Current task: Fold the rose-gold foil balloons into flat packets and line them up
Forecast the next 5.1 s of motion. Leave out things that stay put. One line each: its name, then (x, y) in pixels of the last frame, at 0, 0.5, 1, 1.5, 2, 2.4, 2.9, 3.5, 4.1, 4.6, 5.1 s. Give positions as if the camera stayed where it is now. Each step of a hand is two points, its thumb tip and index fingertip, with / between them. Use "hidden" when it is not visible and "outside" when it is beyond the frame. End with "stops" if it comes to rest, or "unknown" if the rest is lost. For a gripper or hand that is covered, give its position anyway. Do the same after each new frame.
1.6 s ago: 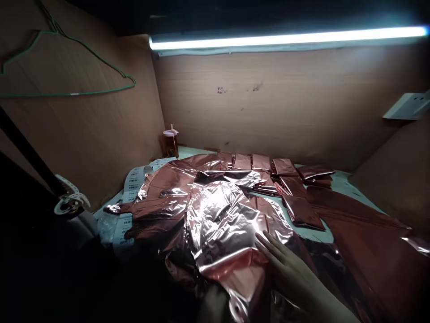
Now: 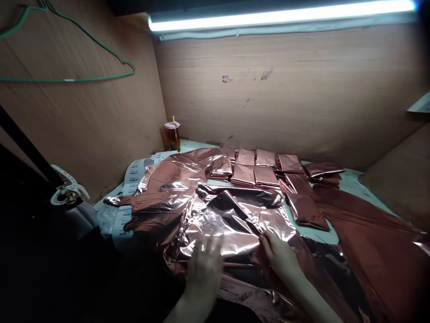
rose-gold foil balloon: (228, 229) (234, 239) (235, 248) (232, 239) (236, 235) (233, 237) (234, 239) (242, 255) (248, 255) (247, 257) (242, 255)
left hand: (214, 250)/(218, 232) (207, 269)/(224, 253) (190, 268)/(201, 264) (188, 231)/(184, 224) (232, 251)/(235, 233) (224, 248)/(224, 226) (223, 253)/(215, 248) (233, 256)/(236, 232) (233, 271)/(233, 238) (233, 271)/(232, 241) (229, 267)/(233, 240)
right hand: (263, 236)/(262, 244) (270, 278)/(251, 260) (290, 305)/(266, 275) (266, 244)/(273, 250) (248, 251)/(242, 237) (243, 225)/(242, 212) (243, 258)/(234, 253) (271, 280)/(262, 272) (277, 263)/(276, 241) (291, 249)/(292, 250) (271, 241)/(271, 235)

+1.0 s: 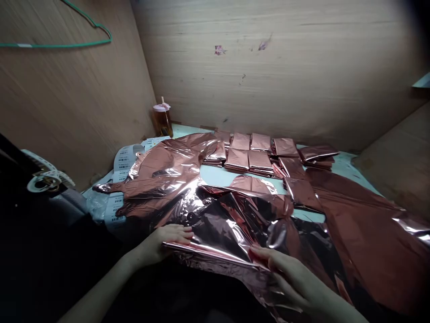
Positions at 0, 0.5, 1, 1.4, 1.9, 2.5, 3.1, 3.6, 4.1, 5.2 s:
rose-gold foil balloon: (225, 229) (223, 221) (227, 217) (224, 218) (225, 221) (232, 234) (239, 234) (237, 236) (233, 235) (219, 244)
left hand: (182, 248)/(193, 244) (181, 215)/(176, 208) (223, 231)/(227, 215) (215, 229)/(216, 209) (214, 233)/(207, 230) (224, 236)/(227, 214) (224, 248)/(224, 220) (224, 249)/(223, 222) (221, 245)/(224, 222) (215, 226)/(224, 217)
right hand: (273, 275)/(253, 251) (255, 224)/(261, 229) (237, 231)/(233, 218) (234, 207)/(234, 196) (233, 237)/(225, 233) (258, 255)/(250, 249) (265, 241)/(266, 221) (279, 227)/(280, 228) (260, 221)/(261, 215) (247, 271)/(224, 255)

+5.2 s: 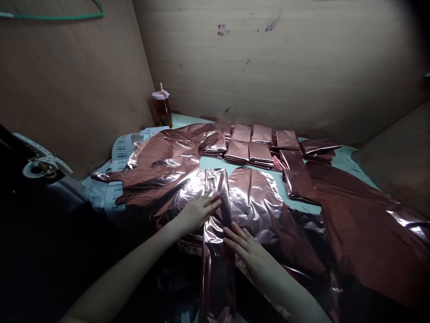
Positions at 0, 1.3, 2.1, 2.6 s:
rose-gold foil balloon: (218, 233) (207, 228) (196, 205) (196, 201)
left hand: (214, 217)/(222, 208) (202, 260)/(207, 226) (186, 218)/(186, 223) (189, 204)/(187, 206)
right hand: (244, 258)/(222, 244) (216, 272)/(210, 217) (209, 210)/(210, 214) (203, 202)/(198, 191)

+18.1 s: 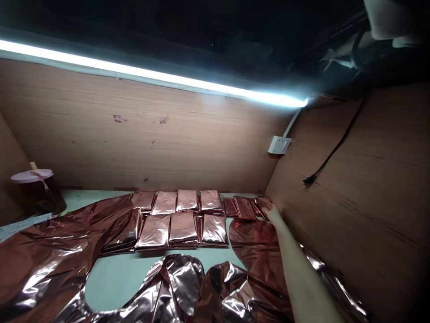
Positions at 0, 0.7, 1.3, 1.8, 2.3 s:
rose-gold foil balloon: (252, 283) outside outside outside outside

